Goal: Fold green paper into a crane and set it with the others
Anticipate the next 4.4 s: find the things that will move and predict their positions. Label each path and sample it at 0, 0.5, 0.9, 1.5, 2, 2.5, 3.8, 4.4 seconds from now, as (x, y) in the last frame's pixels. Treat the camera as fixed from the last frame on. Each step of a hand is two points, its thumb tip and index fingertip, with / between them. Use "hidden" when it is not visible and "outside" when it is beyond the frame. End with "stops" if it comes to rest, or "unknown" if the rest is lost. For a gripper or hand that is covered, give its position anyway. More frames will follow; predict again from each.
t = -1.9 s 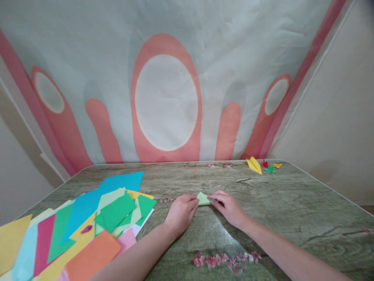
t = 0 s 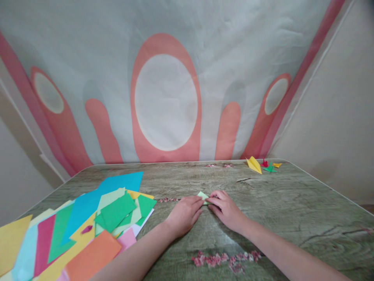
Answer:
left hand: (202, 212)/(207, 203) (204, 212)/(207, 204) (205, 213)/(206, 204) (205, 213)/(206, 204) (205, 213)/(205, 202) (205, 213)/(206, 202) (197, 216)/(195, 210) (192, 217)/(189, 210)
right hand: (210, 206)/(205, 202) (210, 207)/(204, 204) (208, 209)/(201, 204) (212, 209)/(203, 206) (220, 206)/(217, 208) (226, 201)/(215, 197) (215, 207)/(205, 205) (216, 205)/(211, 208)

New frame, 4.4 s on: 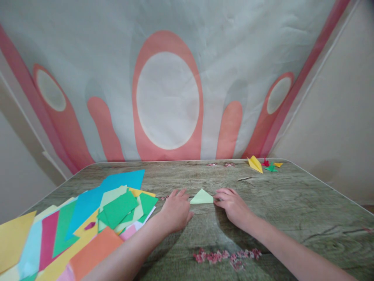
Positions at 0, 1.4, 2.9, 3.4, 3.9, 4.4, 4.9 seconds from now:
left hand: (193, 215)/(191, 208) (195, 209)/(192, 208) (194, 207)/(199, 207) (197, 204)/(199, 206) (197, 198)/(196, 204) (196, 196)/(197, 186) (215, 226)/(213, 200)
right hand: (217, 203)/(212, 206) (217, 205)/(211, 196) (222, 206)/(209, 200) (215, 207)/(209, 205) (216, 198)/(219, 208) (214, 196)/(218, 204) (214, 195)/(218, 203)

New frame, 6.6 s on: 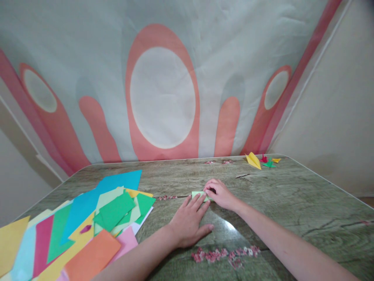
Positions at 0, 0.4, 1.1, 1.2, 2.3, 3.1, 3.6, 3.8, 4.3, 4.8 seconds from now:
right hand: (206, 190)/(205, 193) (207, 191)/(204, 192) (212, 193)/(210, 192) (212, 194)/(211, 193) (215, 191)/(209, 191) (211, 197)/(207, 197) (211, 201)/(205, 203) (212, 203)/(205, 204) (206, 205)/(204, 204) (205, 201)/(205, 200)

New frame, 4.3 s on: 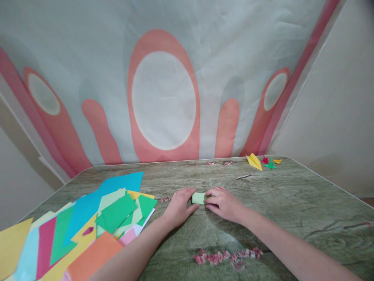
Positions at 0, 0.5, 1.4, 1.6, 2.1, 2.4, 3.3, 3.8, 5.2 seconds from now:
light green folded paper: (199, 198) (199, 199) (208, 196) (208, 196) (207, 191) (207, 190) (207, 190) (207, 189) (209, 197)
left hand: (198, 206)/(199, 191) (198, 203)/(196, 196) (203, 198)/(201, 198) (204, 196)/(203, 195) (204, 190)/(204, 196) (205, 190)/(203, 195) (204, 190)/(203, 194) (203, 189)/(204, 193) (205, 196)/(206, 189)
right hand: (207, 206)/(205, 206) (206, 202)/(207, 201) (210, 190)/(210, 197) (210, 191)/(210, 197) (213, 187)/(213, 186) (215, 185)/(217, 185) (215, 184)/(216, 187) (215, 183)/(216, 188) (211, 192)/(212, 195)

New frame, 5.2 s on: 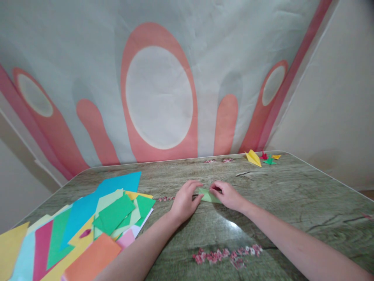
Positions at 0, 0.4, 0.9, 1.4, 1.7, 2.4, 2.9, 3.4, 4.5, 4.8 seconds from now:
light green folded paper: (207, 195) (210, 195) (210, 193) (206, 193) (205, 193) (209, 192) (202, 187) stops
left hand: (203, 195)/(205, 187) (212, 208)/(212, 201) (213, 208)/(210, 202) (207, 206)/(202, 203) (204, 206)/(198, 204) (212, 216)/(208, 194) unknown
right hand: (210, 190)/(211, 194) (209, 190)/(209, 193) (208, 188)/(209, 191) (209, 188)/(209, 191) (209, 188)/(209, 191) (210, 186)/(209, 186) (206, 198)/(201, 196) (209, 194)/(206, 195) (212, 193)/(204, 191) (215, 189)/(207, 188)

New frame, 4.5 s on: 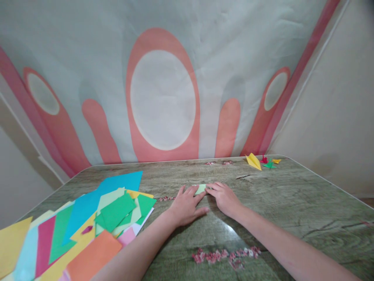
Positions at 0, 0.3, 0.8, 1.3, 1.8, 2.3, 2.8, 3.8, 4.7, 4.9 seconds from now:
left hand: (208, 210)/(207, 192) (207, 207)/(204, 195) (199, 200)/(193, 199) (200, 196)/(199, 182) (200, 196)/(200, 184) (201, 198)/(204, 186) (200, 198)/(204, 187) (197, 197)/(203, 194) (200, 201)/(202, 200) (202, 198)/(201, 200)
right hand: (212, 194)/(204, 192) (215, 191)/(207, 189) (215, 190)/(208, 188) (207, 195)/(206, 184) (207, 197)/(204, 185) (208, 198)/(205, 187) (207, 199)/(204, 188) (214, 199)/(205, 191) (214, 195)/(207, 195) (212, 195)/(209, 197)

